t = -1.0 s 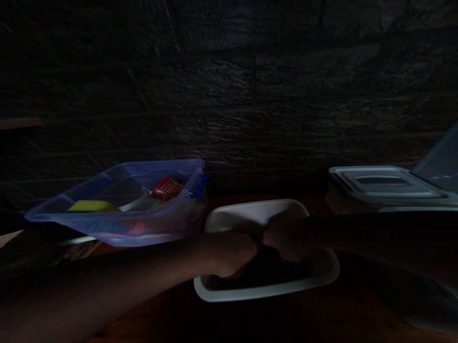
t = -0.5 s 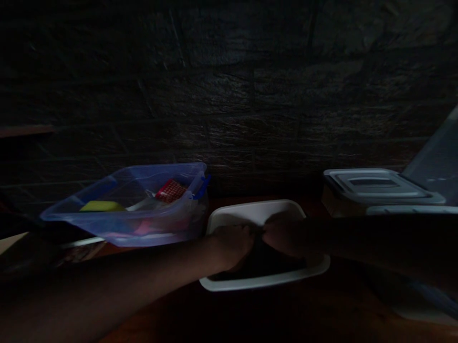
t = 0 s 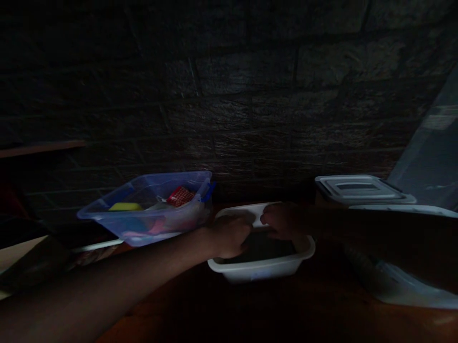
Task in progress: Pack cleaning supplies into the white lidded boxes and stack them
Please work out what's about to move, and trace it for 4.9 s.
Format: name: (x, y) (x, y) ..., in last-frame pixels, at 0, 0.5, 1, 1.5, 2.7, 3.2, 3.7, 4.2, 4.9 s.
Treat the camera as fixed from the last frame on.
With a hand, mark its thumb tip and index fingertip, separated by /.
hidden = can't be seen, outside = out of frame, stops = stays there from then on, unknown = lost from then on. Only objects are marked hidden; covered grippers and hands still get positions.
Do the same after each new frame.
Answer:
red roll-shaped package with white label: (180, 197) (180, 197) (180, 197) (180, 197) (180, 201) (179, 202) (177, 199) (194, 145) (252, 159)
left hand: (248, 247)/(248, 237) (244, 233)/(244, 225) (243, 230)/(247, 214) (243, 222)/(244, 213) (178, 191)/(178, 186) (184, 199)/(183, 197) (179, 180)/(179, 179) (178, 140)/(183, 135) (242, 163)/(232, 149)

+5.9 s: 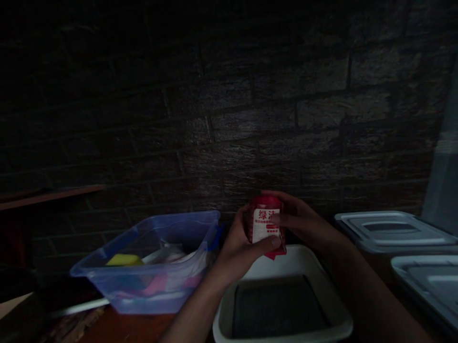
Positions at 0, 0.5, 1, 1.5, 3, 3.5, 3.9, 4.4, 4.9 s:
red roll-shaped package with white label: (267, 225) (269, 224) (274, 229) (274, 233) (270, 234) (274, 235) stops
left hand: (281, 239)/(261, 207) (272, 229)/(262, 207) (274, 231)/(266, 207) (277, 237)/(270, 212) (268, 234)/(268, 211) (279, 248)/(271, 215) (279, 244)/(272, 216) stops
right hand: (273, 220)/(264, 194) (274, 211)/(265, 192) (274, 212)/(265, 194) (275, 217)/(263, 199) (268, 213)/(261, 208) (275, 217)/(265, 202) (282, 211)/(263, 199) (281, 217)/(265, 200) (280, 218)/(264, 200)

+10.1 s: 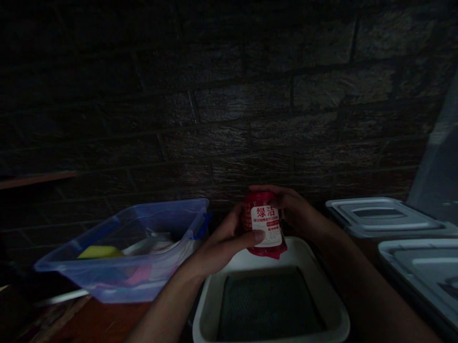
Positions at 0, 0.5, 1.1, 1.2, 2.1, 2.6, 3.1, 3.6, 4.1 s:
red roll-shaped package with white label: (263, 223) (262, 222) (249, 210) stops
left hand: (263, 233)/(260, 203) (260, 231)/(259, 201) (250, 220)/(248, 189) (250, 220)/(247, 189) (251, 214)/(247, 190) (252, 216)/(249, 192) stops
right hand: (271, 206)/(251, 189) (270, 206)/(253, 187) (257, 233)/(243, 195) stops

